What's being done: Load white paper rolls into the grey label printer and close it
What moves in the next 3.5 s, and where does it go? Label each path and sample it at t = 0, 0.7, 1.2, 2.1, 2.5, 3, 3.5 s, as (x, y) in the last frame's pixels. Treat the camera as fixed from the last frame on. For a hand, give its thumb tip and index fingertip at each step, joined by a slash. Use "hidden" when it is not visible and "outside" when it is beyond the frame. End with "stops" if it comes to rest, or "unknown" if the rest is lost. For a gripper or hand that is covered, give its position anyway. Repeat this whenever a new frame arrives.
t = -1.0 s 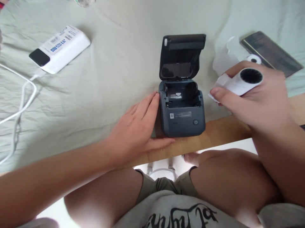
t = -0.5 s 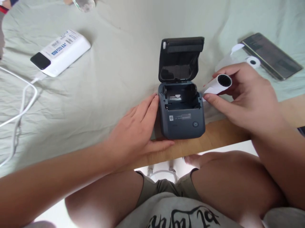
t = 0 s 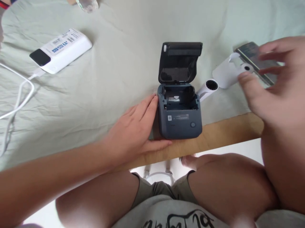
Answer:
thick white paper roll with small core: (238, 72) (230, 84) (228, 83) (208, 85) hidden (176, 107) (182, 109)
left hand: (171, 142)/(160, 97) (171, 144)/(158, 97) (169, 143)/(159, 97) (170, 142)/(160, 96) (171, 145)/(161, 98) (168, 141)/(178, 112) (165, 137)/(176, 125)
right hand: (219, 88)/(232, 61) (210, 97)/(225, 67) (211, 98)/(219, 72) unknown

